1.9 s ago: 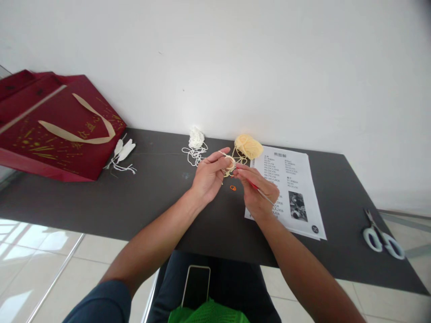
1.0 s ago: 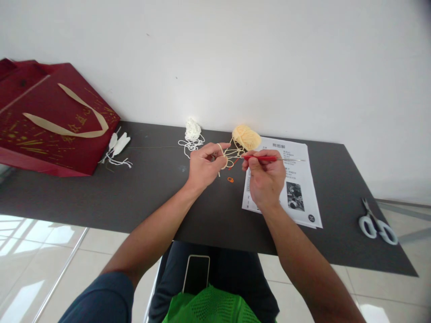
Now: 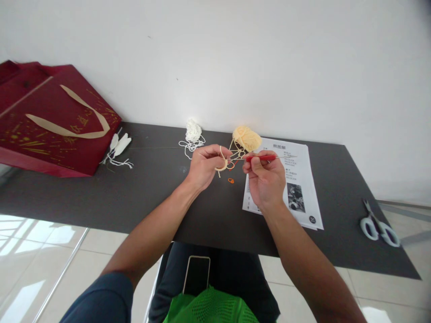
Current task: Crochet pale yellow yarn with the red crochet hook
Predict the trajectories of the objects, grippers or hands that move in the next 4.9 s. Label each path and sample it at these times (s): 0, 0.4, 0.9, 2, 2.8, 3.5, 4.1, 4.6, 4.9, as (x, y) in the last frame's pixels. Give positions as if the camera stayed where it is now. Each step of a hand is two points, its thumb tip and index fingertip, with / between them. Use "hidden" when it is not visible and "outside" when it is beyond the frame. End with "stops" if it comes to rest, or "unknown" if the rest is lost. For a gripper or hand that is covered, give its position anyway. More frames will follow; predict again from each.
red crochet hook: (262, 157) (257, 155) (257, 156) (262, 157) (262, 158) (260, 159) (256, 156) (250, 156) (252, 157)
pale yellow crochet piece with working yarn: (224, 165) (225, 163) (225, 162) (218, 167) (219, 165) (217, 165) (221, 156) (225, 160) (228, 161)
left hand: (226, 163)/(229, 154) (230, 158)/(229, 152) (230, 157)/(230, 144) (224, 166)/(234, 157) (225, 163)/(232, 156) (220, 166)/(231, 161) (228, 160)/(231, 156) (231, 158)/(230, 149) (235, 159)/(234, 154)
right hand: (252, 156)/(259, 157) (250, 153)/(251, 155) (249, 154)/(253, 154) (249, 158)/(257, 157) (249, 158)/(258, 157) (245, 161)/(255, 159) (250, 154)/(252, 155) (246, 153)/(246, 155) (247, 153)/(249, 156)

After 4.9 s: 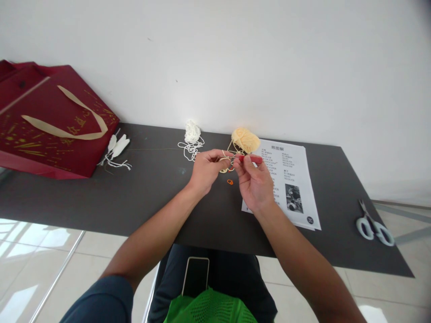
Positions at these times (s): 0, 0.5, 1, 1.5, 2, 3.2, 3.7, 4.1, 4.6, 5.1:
red crochet hook: (251, 159) (250, 159) (248, 161) (250, 161) (249, 161) (249, 161) (251, 166) (247, 175) (251, 159) (263, 156)
left hand: (235, 161)/(233, 156) (236, 163)/(234, 152) (234, 164)/(234, 152) (232, 163)/(233, 149) (232, 163)/(231, 146) (232, 159)/(231, 145) (232, 157)/(228, 143) (230, 156)/(225, 143) (230, 156)/(228, 143) (229, 158)/(229, 144)
right hand: (246, 155)/(248, 158) (245, 156)/(247, 159) (242, 158)/(244, 158) (244, 158)/(246, 158) (242, 157)/(245, 158) (243, 156)/(245, 159) (239, 161)/(240, 158) (234, 168)/(233, 162) (244, 158)/(245, 155) (254, 155)/(259, 155)

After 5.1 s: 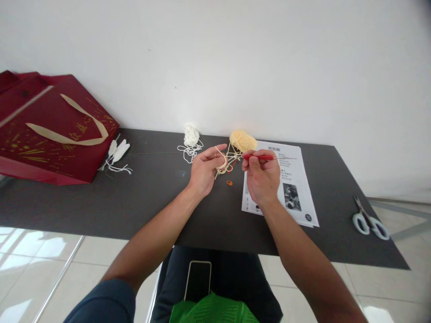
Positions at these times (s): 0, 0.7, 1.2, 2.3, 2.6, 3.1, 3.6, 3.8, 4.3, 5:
red crochet hook: (259, 156) (255, 156) (248, 158) (248, 159) (247, 159) (251, 158) (258, 158) (259, 159) (260, 168) (245, 184)
left hand: (227, 159)/(227, 146) (228, 161)/(230, 154) (234, 161)/(232, 148) (234, 164)/(232, 149) (235, 165)/(232, 150) (234, 164)/(231, 150) (228, 161)/(227, 150) (227, 161)/(226, 150) (225, 160)/(224, 150) (221, 160)/(221, 152)
right hand: (251, 155)/(256, 155) (251, 154)/(253, 155) (244, 155)/(244, 156) (244, 155)/(243, 157) (243, 156)/(243, 158) (246, 155)/(245, 158) (251, 155)/(253, 159) (252, 156)/(255, 159) (246, 165)/(250, 164) (234, 177)/(230, 175)

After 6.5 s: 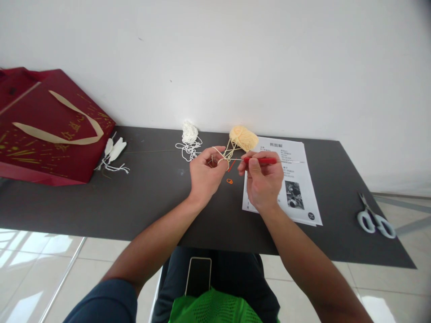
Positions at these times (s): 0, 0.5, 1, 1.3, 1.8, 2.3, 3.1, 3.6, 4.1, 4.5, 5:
red crochet hook: (263, 161) (260, 169) (243, 182) (242, 178) (255, 159) (258, 166) (262, 156) (252, 156) stops
right hand: (251, 158)/(256, 158) (246, 166)/(250, 165) (234, 176)/(229, 171) (233, 173)/(228, 167) (245, 158)/(249, 156) (245, 163)/(247, 162) (253, 154)/(260, 155) (248, 153)/(249, 155) (246, 154)/(245, 153) (242, 156)/(246, 156) (243, 156)/(246, 156)

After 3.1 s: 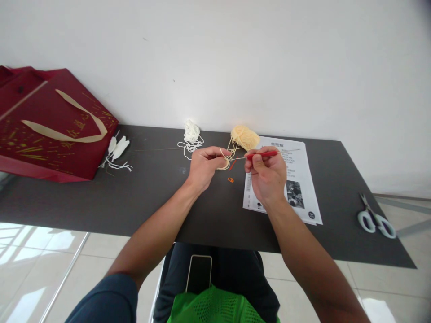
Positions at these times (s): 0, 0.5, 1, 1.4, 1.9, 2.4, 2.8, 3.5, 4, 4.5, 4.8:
red crochet hook: (263, 154) (253, 155) (252, 155) (251, 158) (252, 158) (252, 158) (246, 176) (257, 154) (263, 155) stops
left hand: (228, 162)/(230, 154) (232, 159)/(233, 153) (229, 156)/(229, 147) (234, 158)/(231, 147) (233, 155)/(229, 146) (232, 156)/(228, 142) (227, 149)/(224, 140) (229, 155)/(226, 140) (228, 157)/(228, 143) (225, 162)/(231, 152) (223, 163)/(232, 155)
right hand: (254, 153)/(261, 153) (249, 152)/(250, 154) (247, 152)/(246, 151) (243, 155)/(247, 154) (244, 154)/(247, 154) (246, 155)/(244, 155) (233, 170)/(231, 162) (250, 151)/(253, 153) (252, 153)/(257, 154) stops

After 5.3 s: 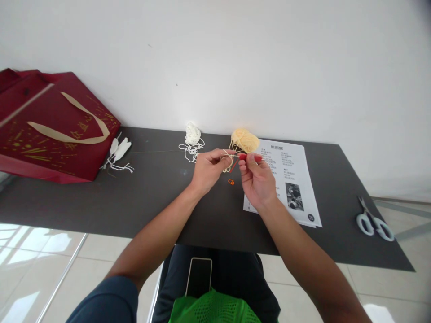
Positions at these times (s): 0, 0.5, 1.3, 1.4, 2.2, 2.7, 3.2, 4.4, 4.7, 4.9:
red crochet hook: (251, 157) (246, 160) (249, 160) (251, 159) (263, 162) (259, 167) (251, 174) (252, 168) (256, 165) (259, 164)
pale yellow crochet piece with working yarn: (228, 162) (228, 159) (227, 160) (228, 161) (226, 160) (226, 160) (224, 160) (222, 158) (220, 156) (220, 161)
left hand: (235, 159)/(235, 152) (233, 160)/(231, 147) (230, 162)/(227, 145) (230, 162)/(227, 145) (227, 161)/(226, 145) (224, 160)/(223, 146) (225, 157)/(219, 145) (223, 153)/(217, 140) (220, 155)/(219, 140) (220, 161)/(229, 158)
right hand: (249, 153)/(249, 157) (243, 156)/(243, 158) (247, 155)/(246, 159) (248, 155)/(248, 159) (252, 158)/(257, 160) (246, 164)/(250, 163) (238, 171)/(236, 166) (240, 166)/(240, 160) (245, 162)/(247, 159) (248, 163)/(252, 160)

